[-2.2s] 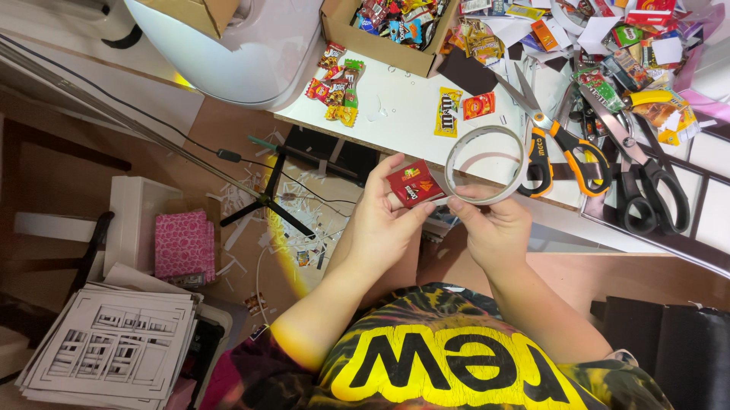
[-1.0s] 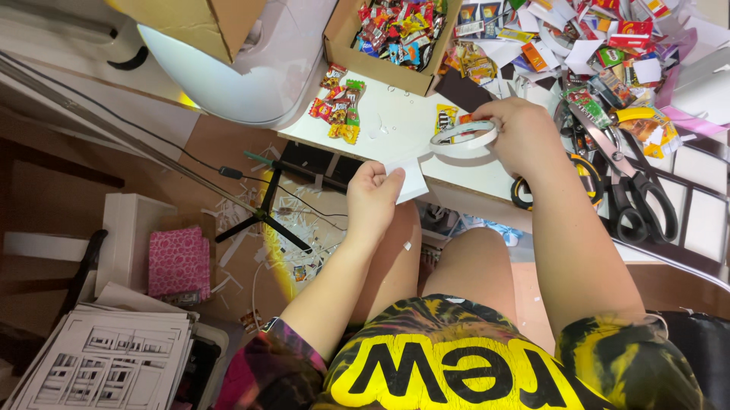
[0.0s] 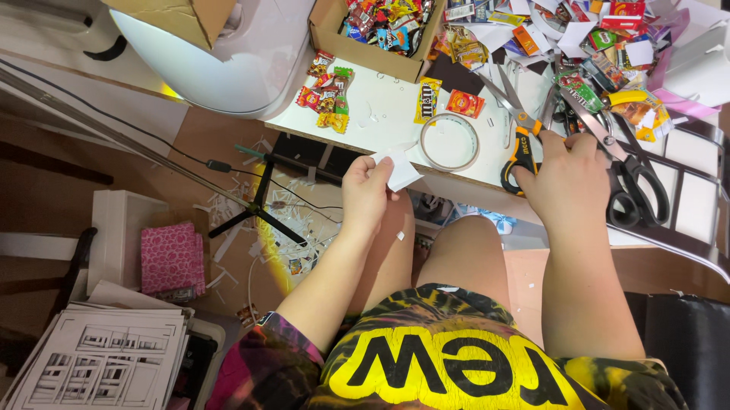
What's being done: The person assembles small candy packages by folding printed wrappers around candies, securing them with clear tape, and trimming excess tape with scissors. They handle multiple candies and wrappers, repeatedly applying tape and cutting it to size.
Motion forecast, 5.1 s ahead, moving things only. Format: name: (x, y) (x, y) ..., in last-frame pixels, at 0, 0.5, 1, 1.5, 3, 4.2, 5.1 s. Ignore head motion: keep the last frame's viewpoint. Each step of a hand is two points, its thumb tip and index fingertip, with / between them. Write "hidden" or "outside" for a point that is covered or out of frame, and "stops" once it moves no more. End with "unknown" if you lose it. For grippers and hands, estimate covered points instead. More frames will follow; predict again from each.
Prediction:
red Doritos paper wrapper with white back: (398, 170) (392, 171) (394, 168) (395, 174) (414, 198) (406, 173) (405, 182)
orange and black scissors: (527, 128) (480, 195) (445, 218) (435, 206) (457, 193) (440, 239) (430, 241)
left hand: (388, 160)/(385, 170) (383, 162)/(386, 168) (383, 159)/(386, 164) (385, 164)/(388, 169) (408, 192)/(402, 194) (398, 195)/(400, 170) (401, 204)/(398, 174)
right hand: (521, 173)/(545, 135) (494, 228)/(489, 174) (459, 246)/(446, 215) (444, 239)/(438, 207) (431, 234)/(451, 183) (435, 298)/(422, 220) (427, 301)/(418, 225)

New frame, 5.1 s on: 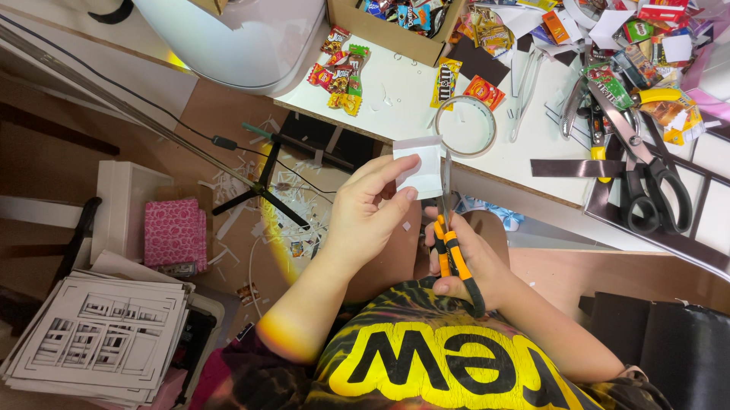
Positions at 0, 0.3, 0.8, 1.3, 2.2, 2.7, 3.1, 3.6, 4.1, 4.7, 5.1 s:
red Doritos paper wrapper with white back: (420, 166) (419, 167) (423, 170) (425, 170) (402, 185) (378, 162) (443, 223) (445, 232) (405, 195) (436, 197) (423, 210)
orange and black scissors: (445, 230) (443, 230) (447, 231) (448, 231) (467, 239) (451, 233) (450, 241) (450, 254) (481, 203) (492, 170) (484, 162)
left hand: (413, 190)/(413, 158) (412, 189)/(412, 156) (417, 195)/(418, 162) (421, 194)/(423, 162) (408, 213)/(421, 207) (385, 191)/(399, 180) (433, 225)/(445, 206) (420, 226)/(441, 208) (404, 213)/(420, 190) (433, 209)/(435, 212) (421, 209)/(416, 219)
right hand: (432, 291)/(427, 213) (436, 302)/(425, 214) (438, 299)/(429, 213) (429, 290)/(431, 216) (559, 276)/(435, 234) (513, 265)/(421, 221) (454, 292)/(420, 259) (452, 304)/(434, 240) (452, 241)/(468, 181) (448, 204)/(488, 143) (458, 217)/(470, 141)

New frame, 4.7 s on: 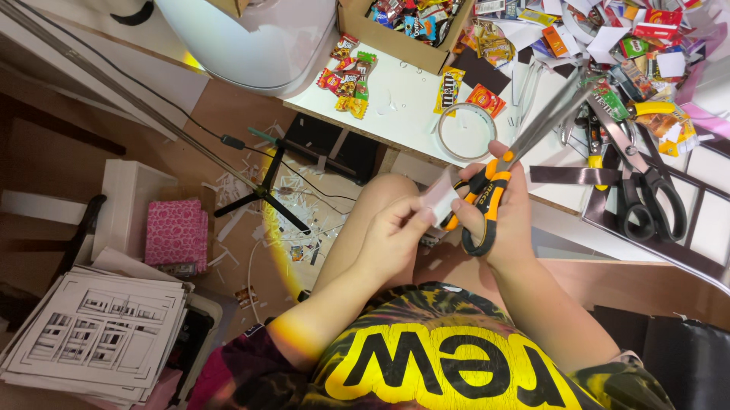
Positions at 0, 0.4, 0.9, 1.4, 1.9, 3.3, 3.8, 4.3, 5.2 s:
red Doritos paper wrapper with white back: (439, 199) (426, 211) (399, 181) (407, 184) (409, 183) (392, 184) (350, 168) (346, 144) (328, 153)
orange and black scissors: (494, 174) (487, 167) (425, 234) (429, 235) (431, 233) (445, 236) (427, 230) (439, 204) (428, 203)
thin white tape offcut: hidden hidden hidden hidden hidden hidden (410, 183) (379, 146) (373, 144)
left hand: (436, 211)/(438, 214) (424, 209)/(419, 220) (393, 180)/(403, 198) (404, 182)/(405, 197) (406, 183)/(407, 194) (407, 190)/(417, 168) (363, 168)/(370, 180) (355, 142)/(346, 123) (337, 154)/(337, 148)
right hand: (451, 207)/(490, 149) (460, 218)/(473, 147) (413, 293)/(413, 212) (414, 293)/(416, 209) (413, 274)/(415, 215) (448, 289)/(421, 225) (502, 251)/(401, 222) (470, 227)/(419, 195) (462, 209)/(407, 200)

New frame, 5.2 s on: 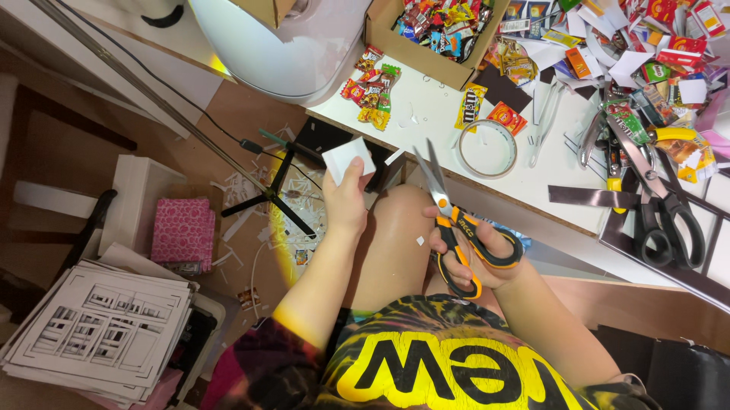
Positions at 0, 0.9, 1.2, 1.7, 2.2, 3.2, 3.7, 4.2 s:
red Doritos paper wrapper with white back: (348, 159) (439, 207) (454, 227) (455, 233) (453, 168) (448, 150) stops
white tape roll: (487, 149) (487, 149) (487, 149) (487, 149) (515, 131) (597, 96) stops
orange and black scissors: (448, 215) (566, 162) (574, 162) (574, 162) (574, 162) (575, 158) (619, 233) (586, 284)
left hand: (357, 161)/(357, 155) (450, 214)/(451, 188) (477, 234)/(479, 218) (466, 240)/(462, 235) (457, 183)/(435, 152) (463, 204)/(459, 187) (549, 205)/(549, 186) (559, 192)/(555, 175)
right hand: (484, 224)/(427, 211) (562, 202)/(571, 166) (490, 213)/(488, 198) (494, 209)/(491, 210) (499, 158)/(492, 150) (560, 200)/(576, 164) (638, 268)/(625, 223) (565, 315)/(561, 274)

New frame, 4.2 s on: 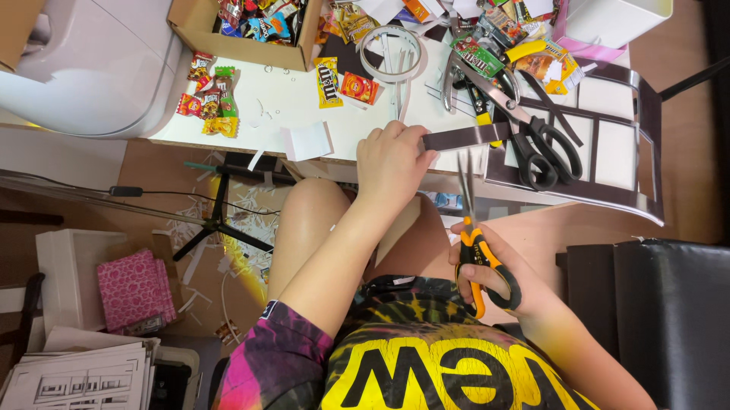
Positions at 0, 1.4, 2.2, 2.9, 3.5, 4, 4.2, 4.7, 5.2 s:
orange and black scissors: (471, 235) (442, 212) (445, 211) (472, 230) (465, 212) (463, 212) (459, 209) stops
right hand: (463, 270)/(455, 230) (429, 239)/(420, 212) (430, 244)/(428, 198) (496, 250)/(459, 224) (477, 243)/(453, 200) (472, 242)/(449, 200) (460, 237)/(441, 198) (447, 236)/(435, 197) (440, 238)/(435, 194)

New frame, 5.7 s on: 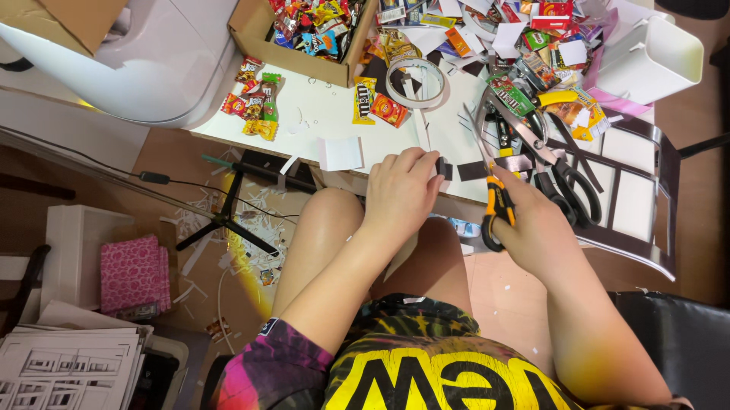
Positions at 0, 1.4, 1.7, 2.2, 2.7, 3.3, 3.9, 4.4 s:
orange and black scissors: (495, 186) (470, 157) stops
small black piece with white backing: (439, 165) (408, 216) (411, 221) (399, 228) (398, 227) (395, 231) (392, 229) (389, 229)
left hand: (438, 177)/(434, 155) (409, 220)/(420, 205) (406, 235)/(419, 202) (393, 235)/(404, 208) (389, 241)/(403, 212) (386, 242)/(400, 218) (384, 240)/(394, 213) (378, 245)/(395, 215)
right hand: (497, 223)/(493, 168) (416, 220)/(408, 206) (413, 213)/(411, 201) (403, 222)/(398, 215) (400, 225)/(396, 217) (400, 226)/(397, 221) (398, 228)/(393, 222) (395, 222)/(393, 221)

